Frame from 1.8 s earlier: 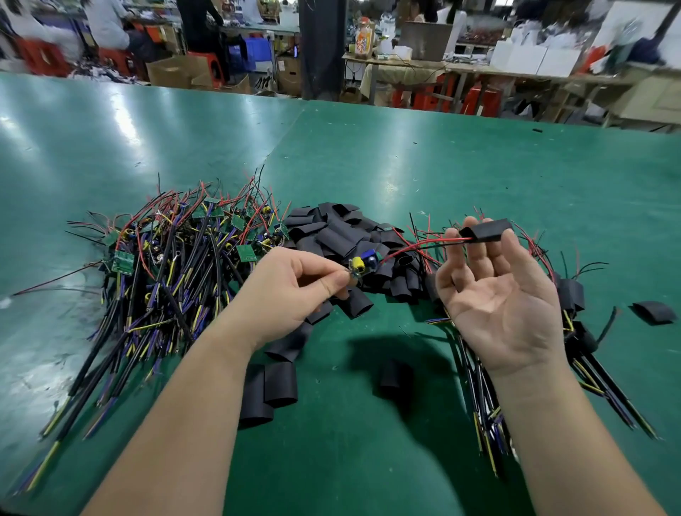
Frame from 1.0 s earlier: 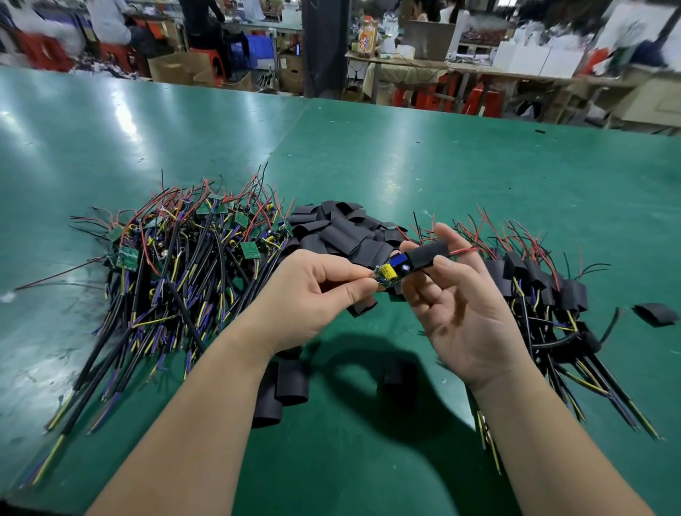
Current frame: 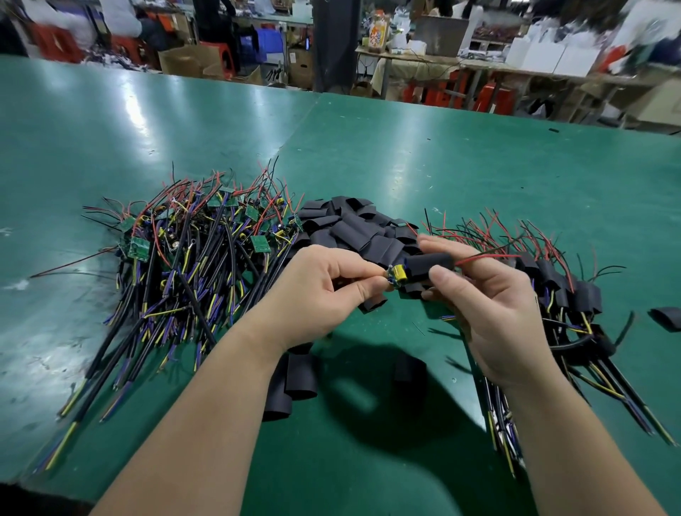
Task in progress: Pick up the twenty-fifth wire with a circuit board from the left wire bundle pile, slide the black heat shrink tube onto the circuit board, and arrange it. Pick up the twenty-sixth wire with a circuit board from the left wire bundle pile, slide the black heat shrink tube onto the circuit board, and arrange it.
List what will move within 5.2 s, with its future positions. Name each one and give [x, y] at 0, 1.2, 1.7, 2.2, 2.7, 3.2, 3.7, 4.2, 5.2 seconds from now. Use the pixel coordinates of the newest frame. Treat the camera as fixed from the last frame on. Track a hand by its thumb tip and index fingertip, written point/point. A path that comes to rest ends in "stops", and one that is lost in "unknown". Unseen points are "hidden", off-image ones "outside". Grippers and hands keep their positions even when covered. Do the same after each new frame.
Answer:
wire with circuit board: [401, 273] [404, 265] [403, 262] [401, 270] [406, 273] [407, 272] [535, 242] hidden hidden
black heat shrink tube: [429, 266] [427, 262] [424, 260] [412, 266] [410, 271] [407, 271] [541, 232] hidden hidden
left hand: [385, 279]/[398, 278] [389, 262]/[388, 280] [392, 262]/[388, 269] [385, 263]/[386, 277] [385, 273]/[382, 268] [384, 268]/[370, 236] [278, 267]/[257, 262] [264, 225]/[266, 222] [385, 270]/[397, 245]
right hand: [432, 272]/[419, 250] [430, 271]/[415, 237] [429, 271]/[419, 237] [419, 277]/[412, 238] [437, 260]/[413, 236] [406, 274]/[400, 239] [543, 224]/[549, 212] [547, 238]/[533, 224] [421, 267]/[409, 254]

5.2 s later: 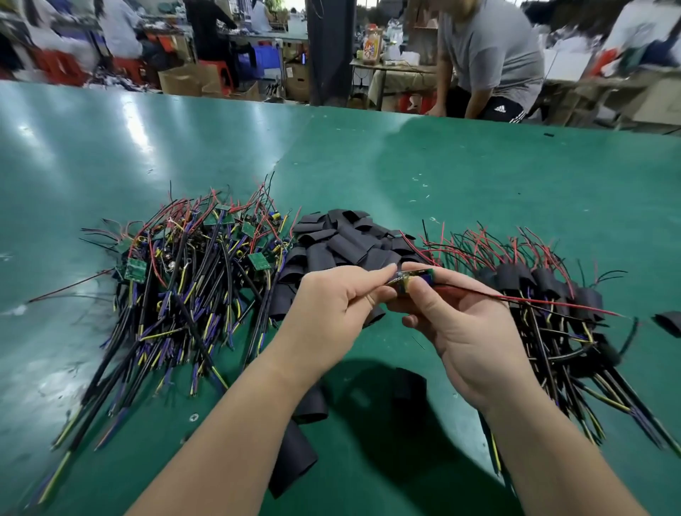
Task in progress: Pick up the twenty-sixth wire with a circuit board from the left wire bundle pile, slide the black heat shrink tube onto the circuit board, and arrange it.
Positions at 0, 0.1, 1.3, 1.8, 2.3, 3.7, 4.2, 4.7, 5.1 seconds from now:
wire with circuit board: [413, 279] [409, 286] [354, 269] [355, 268] [362, 281] [379, 295] [373, 302] [381, 310] [408, 278]
black heat shrink tube: hidden hidden hidden [368, 212] [545, 237] [423, 275] [413, 287] [385, 310] [415, 276]
left hand: [381, 285]/[392, 259] [378, 290]/[392, 266] [348, 280]/[349, 294] [343, 280]/[342, 297] [348, 295]/[345, 317] [361, 306]/[359, 323] [363, 314]/[356, 324] [358, 312]/[356, 322] [361, 276]/[357, 309]
right hand: [414, 284]/[404, 269] [400, 289]/[397, 277] [333, 254]/[347, 247] [363, 235]/[370, 204] [554, 236]/[544, 238] [424, 289]/[432, 265] [410, 309]/[429, 277] [377, 329]/[397, 294] [409, 289]/[405, 251]

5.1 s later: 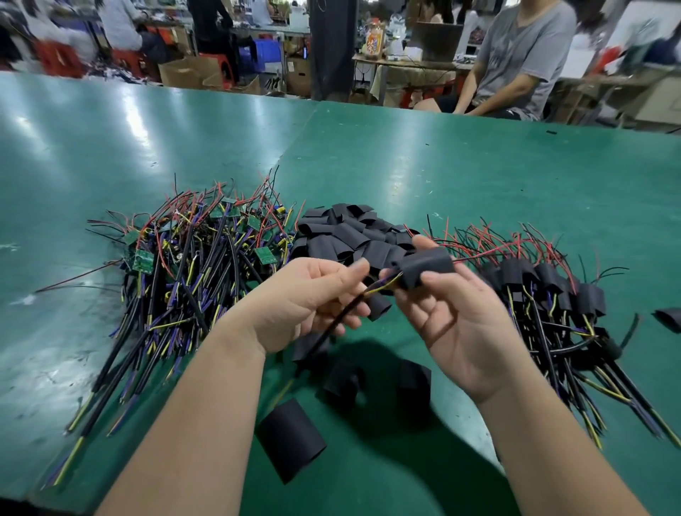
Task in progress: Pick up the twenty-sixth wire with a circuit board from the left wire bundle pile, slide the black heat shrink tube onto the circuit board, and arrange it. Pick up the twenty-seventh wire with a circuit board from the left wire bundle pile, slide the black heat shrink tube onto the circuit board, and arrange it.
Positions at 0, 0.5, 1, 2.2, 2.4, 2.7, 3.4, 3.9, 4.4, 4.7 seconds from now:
wire with circuit board: [417, 270] [510, 272] stops
black heat shrink tube: [426, 267] [508, 265] stops
wire with circuit board: hidden hidden hidden [411, 280] [413, 278] [409, 292] [367, 238] [372, 247] [390, 286] [396, 296]
black heat shrink tube: hidden hidden hidden hidden hidden hidden hidden [417, 224] [510, 231] [514, 228]
left hand: [370, 268]/[366, 300] [285, 272]/[273, 255] [289, 271]/[270, 281] [387, 282]/[389, 274] [388, 274]/[392, 280] [387, 298]/[396, 307] [351, 254]/[364, 272] [353, 264]/[368, 275] [372, 298]/[387, 306] [376, 309]/[387, 322]
right hand: [417, 281]/[413, 244] [527, 264]/[521, 256] [432, 279]/[422, 273] [421, 251]/[424, 284] [429, 246]/[433, 283] [414, 265]/[419, 292] [355, 239]/[318, 257] [403, 227]/[408, 217] [524, 221]/[507, 224] [525, 218]/[501, 219]

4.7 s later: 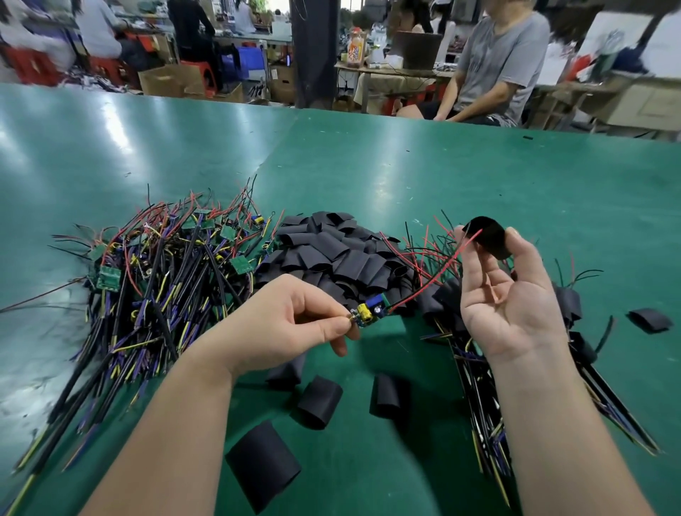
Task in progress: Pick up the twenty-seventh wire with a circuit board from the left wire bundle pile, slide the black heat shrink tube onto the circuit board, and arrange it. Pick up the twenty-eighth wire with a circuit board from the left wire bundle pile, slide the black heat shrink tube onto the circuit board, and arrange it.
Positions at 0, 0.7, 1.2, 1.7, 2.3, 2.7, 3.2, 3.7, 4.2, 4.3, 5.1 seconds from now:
wire with circuit board: [370, 310] [373, 321] [365, 300] [363, 302] [357, 302] [365, 298] [473, 223] [467, 293] [476, 291] [478, 290] [493, 287]
black heat shrink tube: [487, 236] [483, 239] [401, 273] [373, 299] [373, 294] [362, 301] [474, 217] [468, 289] [471, 286] [472, 285] [481, 278]
wire with circuit board: hidden hidden hidden hidden hidden hidden hidden hidden [250, 268] [246, 269] [297, 236]
left hand: [350, 324]/[362, 337] [353, 330]/[366, 342] [346, 312]/[357, 322] [348, 313]/[361, 320] [345, 312]/[353, 326] [342, 304]/[344, 312] [265, 266]/[265, 267] [255, 283]/[246, 267] [259, 276]/[234, 264] [245, 271]/[229, 265] [266, 239]/[281, 211]
right hand: [498, 227]/[475, 227] [501, 231]/[465, 227] [403, 284]/[400, 263] [375, 312]/[379, 283] [378, 296]/[376, 281] [358, 312]/[362, 275] [474, 218]/[495, 215] [467, 295]/[462, 268] [463, 315]/[443, 278] [465, 316]/[441, 277] [334, 299]/[343, 266]

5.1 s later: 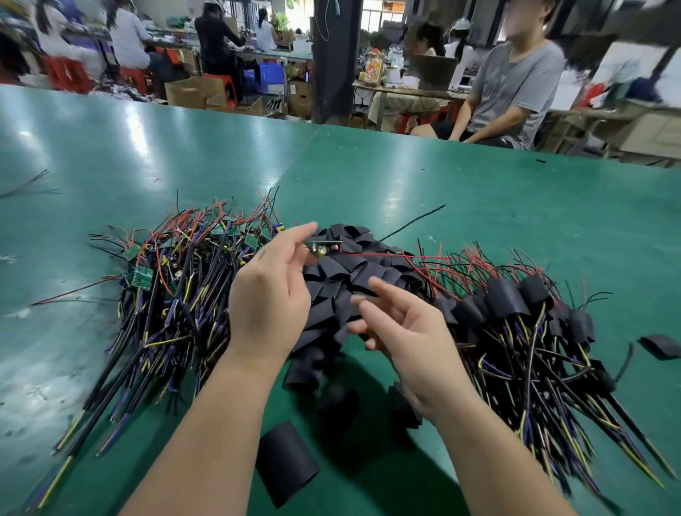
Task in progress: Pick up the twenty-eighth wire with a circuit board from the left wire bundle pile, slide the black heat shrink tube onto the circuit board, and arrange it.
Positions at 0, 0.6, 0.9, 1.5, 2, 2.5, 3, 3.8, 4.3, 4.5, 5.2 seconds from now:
wire with circuit board: [322, 247] [364, 311] [329, 271] [311, 261] [349, 297] [352, 312] [353, 318] [365, 306] [380, 310] [377, 313] [508, 292]
black heat shrink tube: hidden hidden hidden [344, 262] [466, 261] [488, 259] [461, 269] [409, 302] [388, 308] [382, 312] [507, 284]
left hand: [293, 249]/[308, 223] [349, 310]/[354, 316] [315, 278]/[321, 288] [298, 265]/[306, 279] [335, 296]/[338, 309] [336, 309]/[340, 324] [335, 314]/[340, 328] [350, 306]/[354, 317] [358, 308]/[362, 319] [363, 312]/[354, 324] [286, 290]/[277, 269]
right hand: [354, 308]/[363, 277] [377, 301]/[382, 302] [382, 294]/[360, 279] [344, 269]/[342, 252] [481, 255]/[462, 253] [513, 251]/[482, 252] [456, 277]/[468, 247] [399, 321]/[408, 285] [376, 324]/[387, 295] [366, 329]/[381, 296] [514, 291]/[514, 275]

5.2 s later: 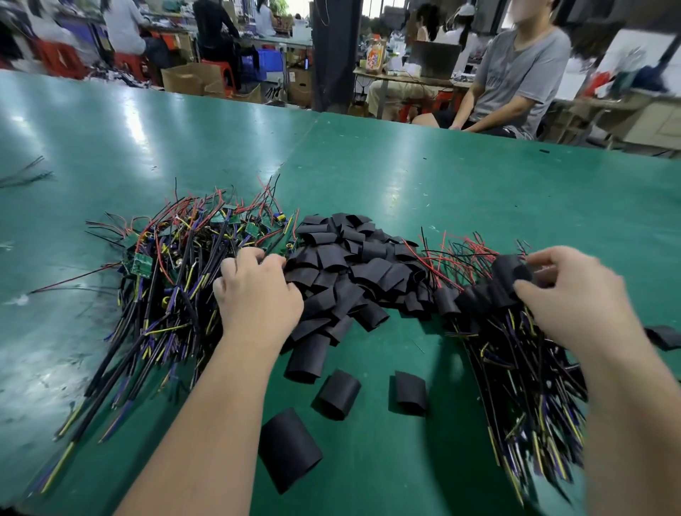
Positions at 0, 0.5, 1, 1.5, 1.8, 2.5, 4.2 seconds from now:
wire with circuit board: hidden [247, 251] [326, 204] [398, 266] [394, 276] [327, 246] [364, 290]
left hand: [288, 279]/[278, 258] [269, 258]/[249, 232] [324, 277]/[342, 232] [368, 280]/[372, 254] [374, 283]/[383, 272] [315, 260]/[319, 266] [344, 302]/[346, 310]
right hand: [518, 280]/[518, 264] [416, 276]/[408, 273] [372, 293]/[379, 272] [414, 265]/[409, 249] [412, 268]/[404, 255] [328, 245]/[329, 248] [534, 241]/[515, 231]

